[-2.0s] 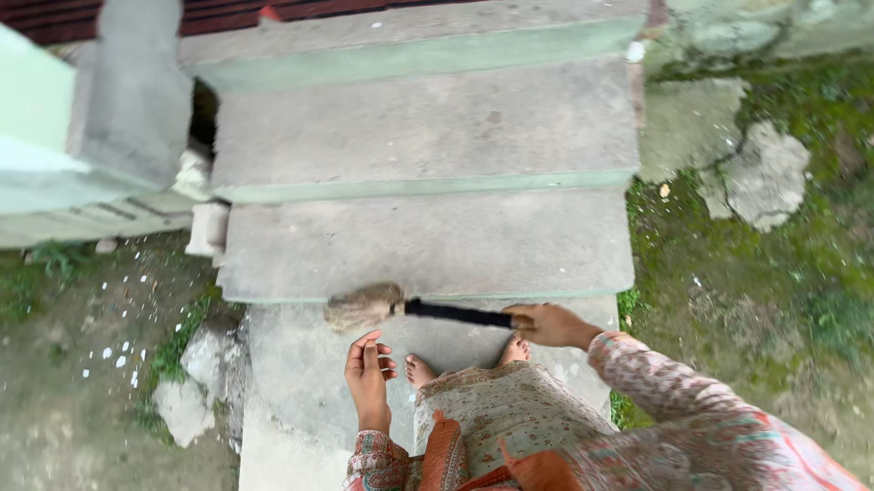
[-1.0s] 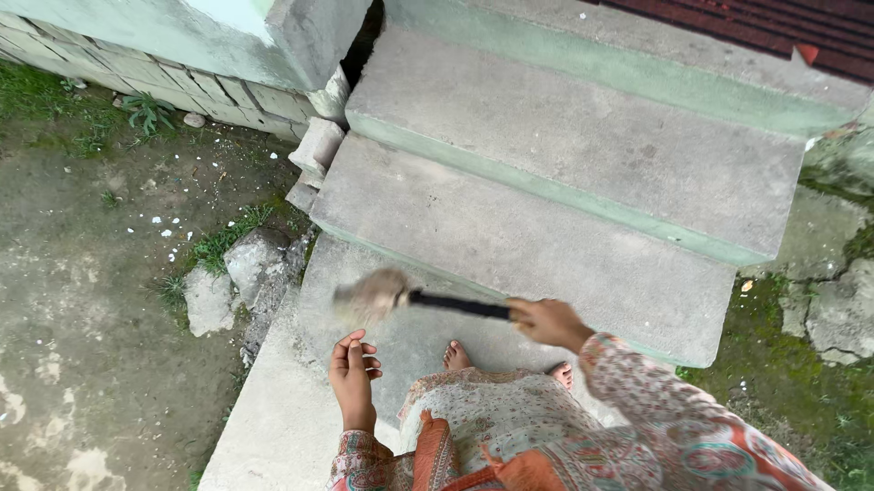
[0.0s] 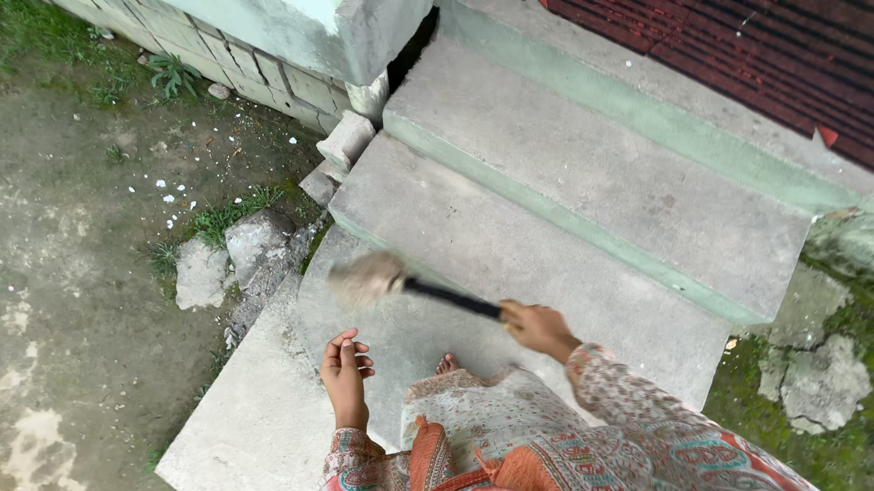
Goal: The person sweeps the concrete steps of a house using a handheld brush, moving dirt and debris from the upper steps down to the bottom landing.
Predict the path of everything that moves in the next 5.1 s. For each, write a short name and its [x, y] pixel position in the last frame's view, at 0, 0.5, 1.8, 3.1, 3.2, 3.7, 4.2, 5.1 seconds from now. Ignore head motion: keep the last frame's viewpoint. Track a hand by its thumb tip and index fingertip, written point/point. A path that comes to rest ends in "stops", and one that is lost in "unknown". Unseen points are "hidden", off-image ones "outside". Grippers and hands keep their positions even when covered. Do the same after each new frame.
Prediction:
straw hand brush with black handle: [425, 289] [459, 230] [355, 197] [553, 291] [586, 327] [500, 304] [692, 435] [709, 374]
left hand: [348, 341]/[356, 333] [330, 354]/[337, 344] [302, 323]/[307, 313] [299, 320]/[311, 316] [310, 319]/[321, 315] [395, 329]/[407, 326] [468, 371]/[478, 366] [544, 379]/[549, 374]
right hand: [508, 328]/[502, 306] [487, 277]/[492, 269] [437, 215]/[428, 198] [563, 346]/[556, 349] [583, 374]/[581, 382] [511, 377]/[518, 360] outside [712, 434]/[702, 432]

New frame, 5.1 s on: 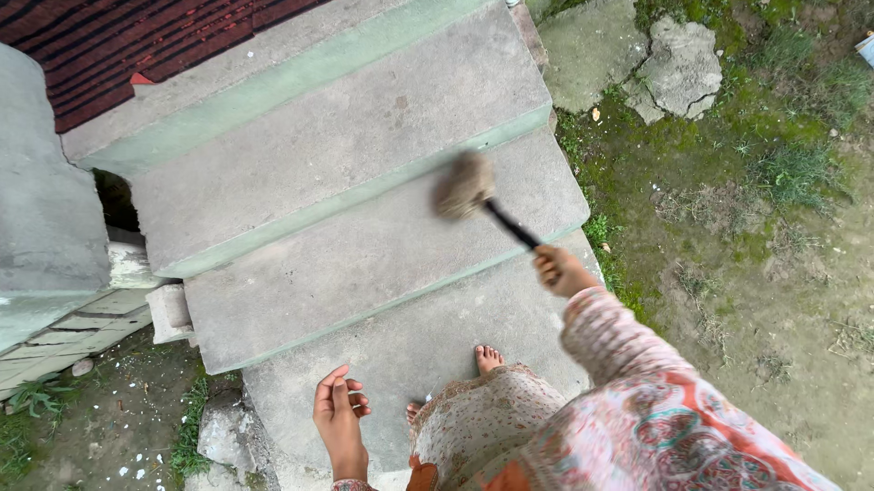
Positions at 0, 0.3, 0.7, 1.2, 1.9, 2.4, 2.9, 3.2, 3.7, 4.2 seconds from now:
straw hand brush with black handle: [497, 214] [646, 186] [495, 233] [342, 357] [317, 339] [222, 432] [220, 334] [141, 439] [147, 343] [144, 331]
left hand: [340, 381]/[348, 369] [353, 382]/[362, 372] [340, 395]/[346, 383] [284, 472]/[290, 456] outside outside outside outside outside outside
right hand: [537, 250]/[533, 254] [623, 220]/[636, 223] [522, 290]/[526, 269] [425, 345]/[412, 319] [370, 368]/[376, 353] [299, 411]/[291, 387] [269, 351]/[274, 339] [203, 384]/[200, 374] [198, 330]/[202, 318] [197, 323]/[195, 307]

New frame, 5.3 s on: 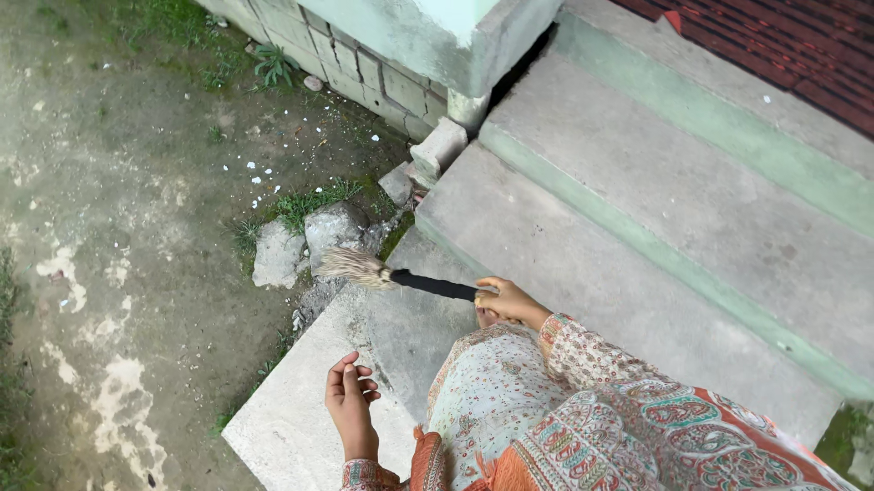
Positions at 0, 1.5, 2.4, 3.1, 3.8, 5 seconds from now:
straw hand brush with black handle: [414, 281] [647, 396] [806, 456] outside [714, 433] [566, 391]
left hand: [350, 366]/[357, 355] [535, 441]/[544, 436] [665, 451]/[673, 447] [667, 386]/[673, 387] [671, 432]/[679, 430] [437, 482]/[446, 471]
right hand: [480, 302]/[480, 288] [665, 463]/[655, 462] outside outside outside [616, 469]/[616, 456]

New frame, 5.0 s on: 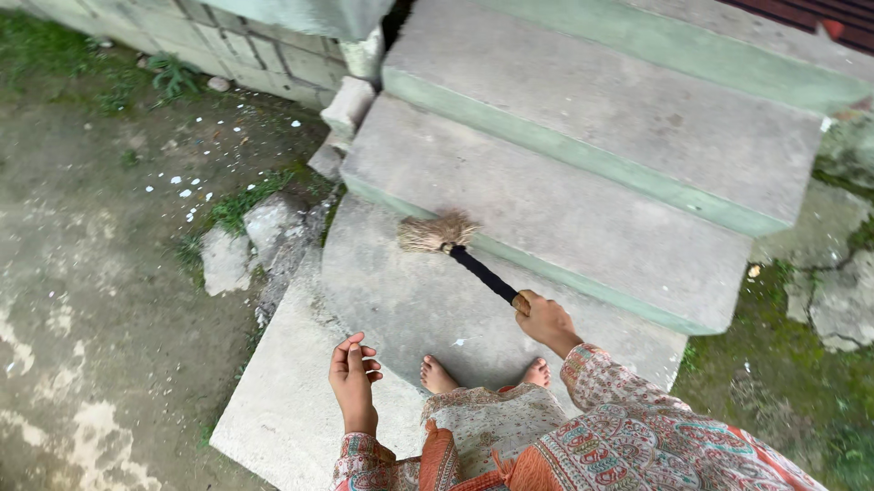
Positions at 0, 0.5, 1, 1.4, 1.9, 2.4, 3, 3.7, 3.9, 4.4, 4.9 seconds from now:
straw hand brush with black handle: [467, 261] [471, 207] [333, 183] [246, 136] [269, 223] [292, 278] [365, 316] [426, 364] [459, 373] [274, 273] [372, 274]
left hand: [355, 346]/[363, 338] [255, 358]/[263, 347] [220, 298]/[228, 290] [187, 261]/[197, 255] [127, 275]/[138, 270] [121, 308]/[132, 303] [182, 323]/[195, 320] [184, 344]/[197, 340] [183, 340]/[195, 336] [160, 297]/[173, 294] [163, 253]/[174, 251]
right hand: [520, 310]/[521, 302] [496, 253]/[503, 249] [379, 218]/[386, 214] [332, 197]/[341, 201] [300, 261]/[305, 265] [313, 310]/[309, 315] [354, 375]/[374, 362] [434, 411]/[428, 414] [440, 396]/[441, 402] [289, 325]/[293, 327] [364, 318]/[364, 323]

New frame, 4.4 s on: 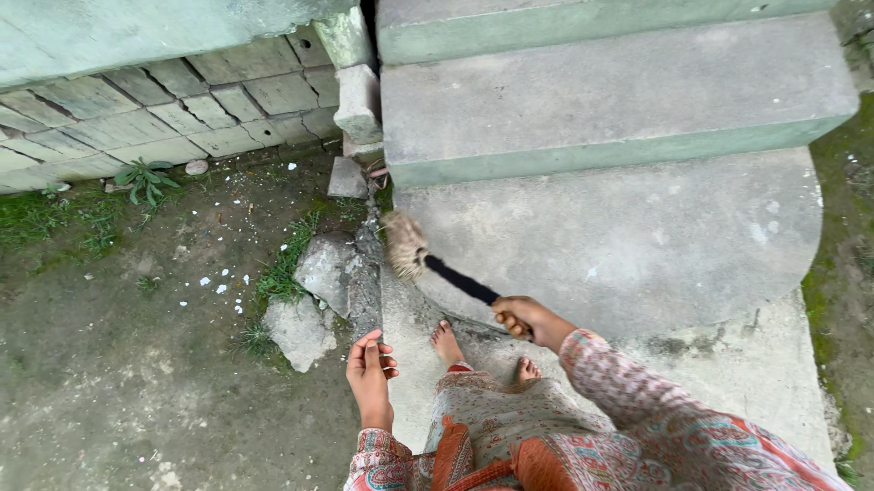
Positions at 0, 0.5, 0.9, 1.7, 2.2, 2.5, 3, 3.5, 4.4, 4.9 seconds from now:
straw hand brush with black handle: [445, 271] [528, 226] [451, 228] [559, 227] [492, 250] [598, 252] [544, 277] [707, 313] [599, 338] [741, 341]
left hand: [372, 343]/[380, 335] [339, 305]/[346, 298] [339, 294]/[347, 288] [323, 294]/[332, 288] [365, 273]/[374, 268] [370, 284]/[379, 278] [437, 291]/[445, 284] [524, 327]/[531, 321] [492, 363]/[497, 356] [484, 349]/[492, 343]
right hand: [494, 309]/[495, 312] [550, 269]/[551, 274] [477, 279]/[475, 283] [544, 264]/[547, 268] [512, 299]/[512, 304] [600, 299]/[598, 304] [567, 332]/[565, 331] [720, 370]/[710, 367] [645, 389]/[631, 379] [723, 382]/[733, 373]

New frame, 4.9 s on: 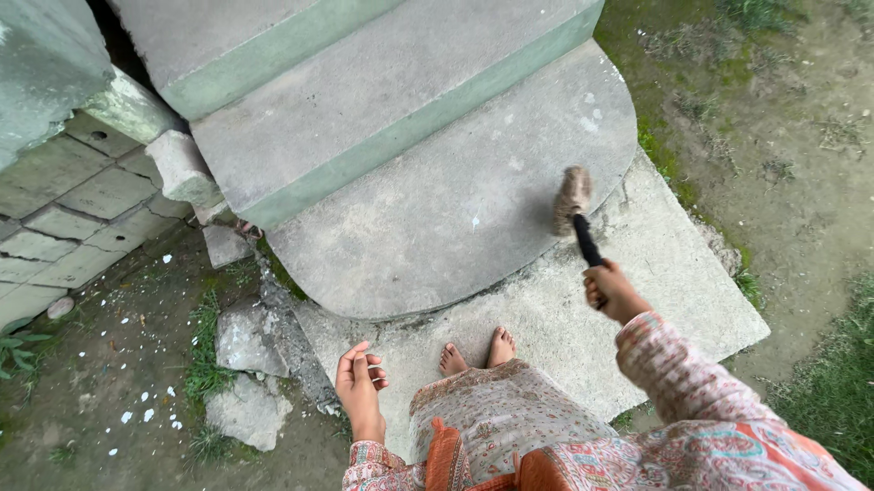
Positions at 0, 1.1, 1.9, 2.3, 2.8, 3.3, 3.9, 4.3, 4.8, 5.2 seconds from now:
straw hand brush with black handle: [583, 232] [548, 202] [501, 170] [553, 115] [429, 189] [553, 105] [486, 190] [585, 136] [491, 203] [566, 210]
left hand: [360, 355]/[367, 345] [337, 324]/[345, 314] [381, 246]/[387, 238] [390, 248]/[396, 240] [391, 270]/[395, 261] [397, 287]/[401, 278] [412, 261]/[414, 252] [404, 288]/[408, 279] [412, 303]/[415, 294] [427, 315]/[432, 306]
right hand: [584, 273]/[592, 260] [561, 236]/[565, 234] [551, 181]/[548, 190] [570, 142]/[569, 148] [473, 195]/[468, 198] [574, 122]/[577, 127] [537, 200]/[530, 193] [614, 165]/[610, 170] [546, 229]/[537, 220] [613, 235]/[607, 236]

